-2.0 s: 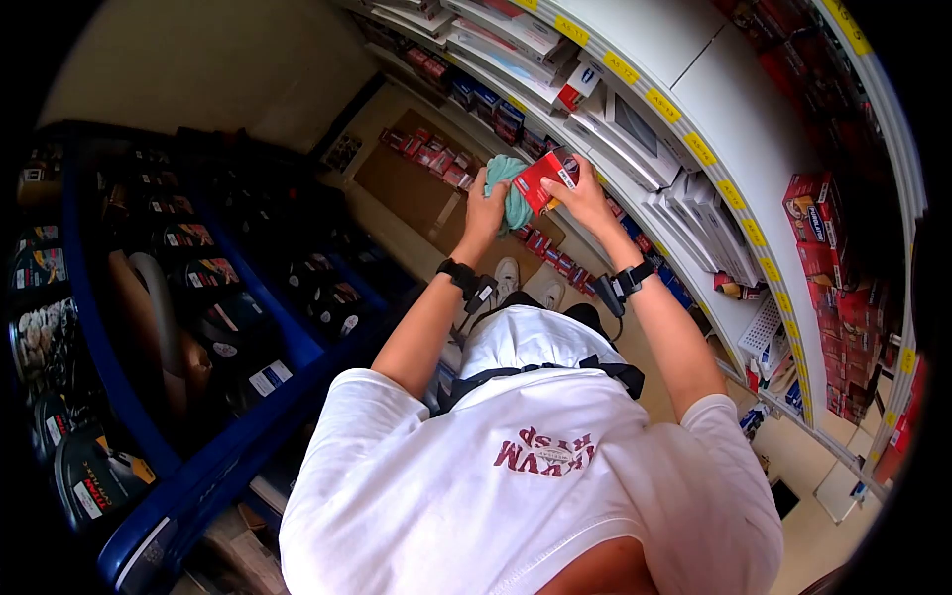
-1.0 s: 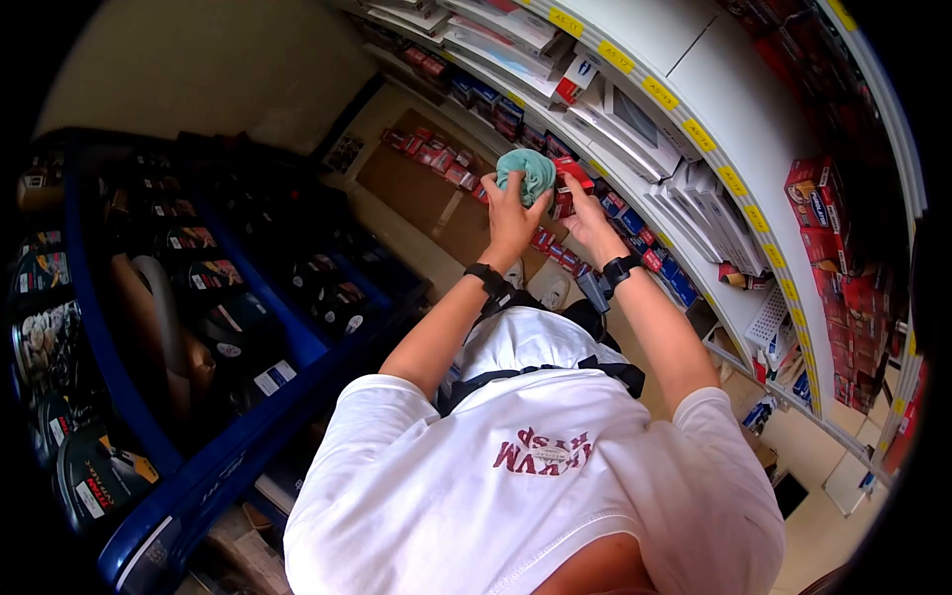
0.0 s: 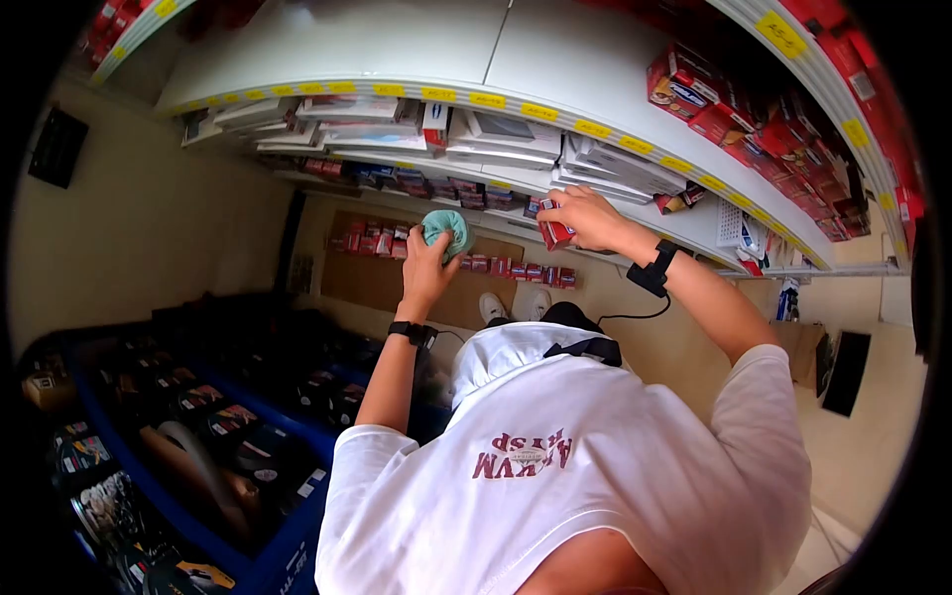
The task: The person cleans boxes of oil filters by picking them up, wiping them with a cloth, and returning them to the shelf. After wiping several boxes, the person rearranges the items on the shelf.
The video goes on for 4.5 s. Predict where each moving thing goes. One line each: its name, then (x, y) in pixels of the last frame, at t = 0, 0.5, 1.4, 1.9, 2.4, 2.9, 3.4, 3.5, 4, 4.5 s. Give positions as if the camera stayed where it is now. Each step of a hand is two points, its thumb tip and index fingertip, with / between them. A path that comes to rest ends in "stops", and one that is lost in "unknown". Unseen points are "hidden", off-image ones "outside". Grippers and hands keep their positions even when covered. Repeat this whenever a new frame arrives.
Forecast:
green cloth: (446, 231) (466, 228) (508, 221) (495, 226) (496, 231) (516, 234) (525, 229) (530, 229) (553, 221) (575, 224)
red oil filter box: (555, 225) (589, 223) (642, 150) (623, 76) (630, 70) (638, 64) stops
red oil filter box: (677, 199) (677, 199) (677, 199) (677, 199) (677, 199) (677, 199) (680, 206) (676, 206) (690, 214) (663, 270)
left hand: (459, 252)/(450, 229) (476, 254)/(471, 228) (510, 246)/(508, 217) (501, 250)/(498, 221) (501, 256)/(498, 228) (521, 257)/(519, 230) (529, 253)/(525, 224) (534, 252)/(531, 222) (556, 243)/(555, 214) (569, 242)/(580, 218)
right hand: (573, 235)/(543, 214) (606, 230)/(579, 216) (668, 174)/(638, 115) (650, 87)/(617, 22) (639, 68)/(629, 26) (657, 199)/(660, 198) (684, 213)/(703, 191) (677, 207)/(699, 189) (689, 213)/(713, 201) (660, 279)/(681, 260)

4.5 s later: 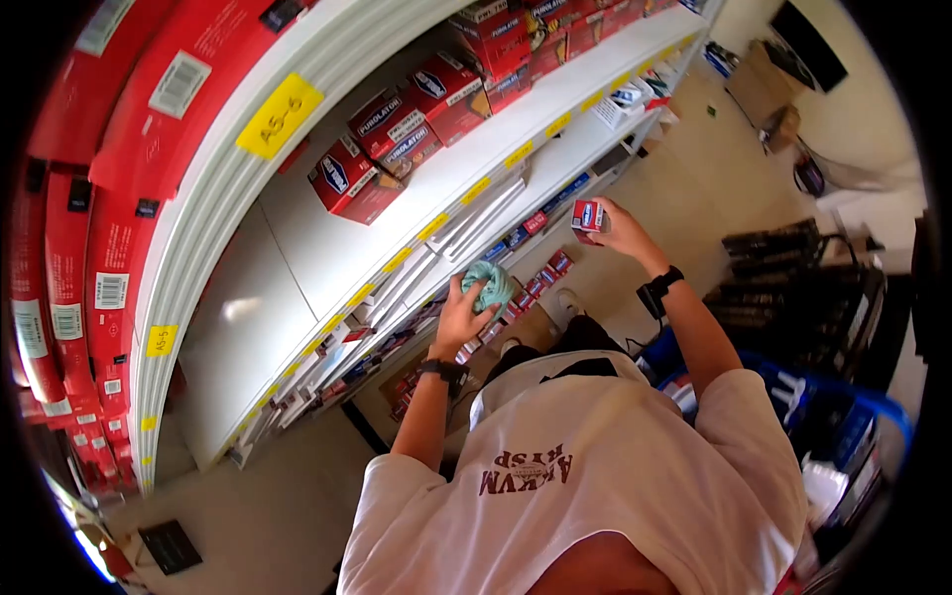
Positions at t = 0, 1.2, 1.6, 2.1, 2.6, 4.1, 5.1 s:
green cloth: (486, 286) (535, 303) (523, 303) (506, 277) (530, 266) (535, 256) (457, 333)
red oil filter box: (589, 220) (556, 323) (548, 316) (525, 318) (564, 280) (573, 242) (632, 210)
left hand: (497, 303)/(485, 277) (539, 299)/(527, 269) (528, 302)/(515, 269) (512, 276)/(494, 246) (541, 266)/(522, 236) (544, 271)/(530, 243) (466, 351)/(458, 322)
right hand: (593, 232)/(591, 197) (579, 264)/(585, 247) (569, 252)/(567, 232) (537, 294)/(548, 245) (551, 237)/(553, 218) (557, 226)/(584, 192) (622, 176)/(680, 177)

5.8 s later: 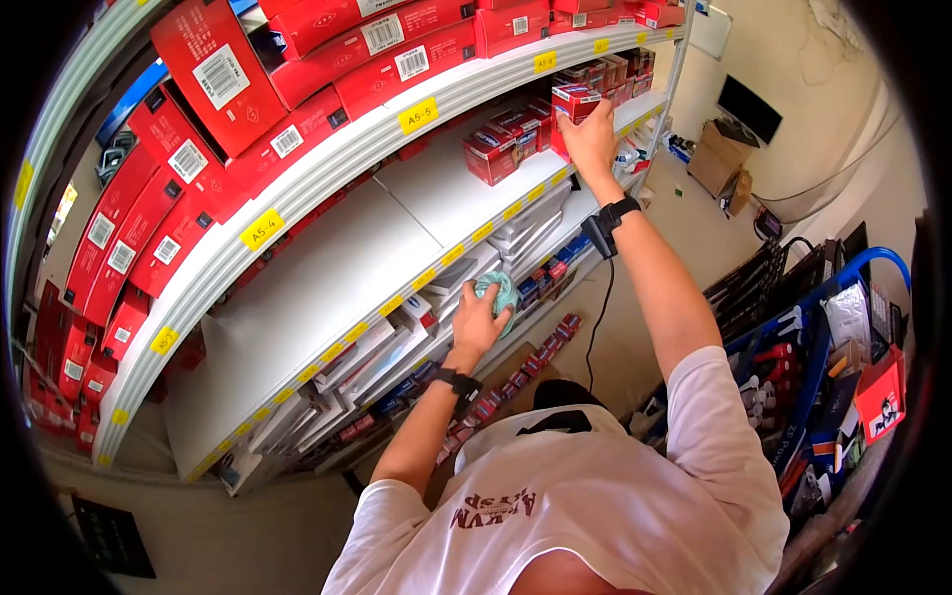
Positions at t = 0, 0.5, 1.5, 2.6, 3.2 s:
green cloth: (497, 292) (520, 252) (533, 234) stops
red oil filter box: (574, 116) (574, 120) (561, 102) (563, 93) (552, 97)
left hand: (508, 306)/(496, 283) (529, 268)/(521, 244) (543, 253)/(535, 231) stops
right hand: (560, 108)/(597, 100) (563, 115)/(597, 105) (553, 104)/(587, 91) (550, 82)/(583, 71) (536, 100)/(556, 97)

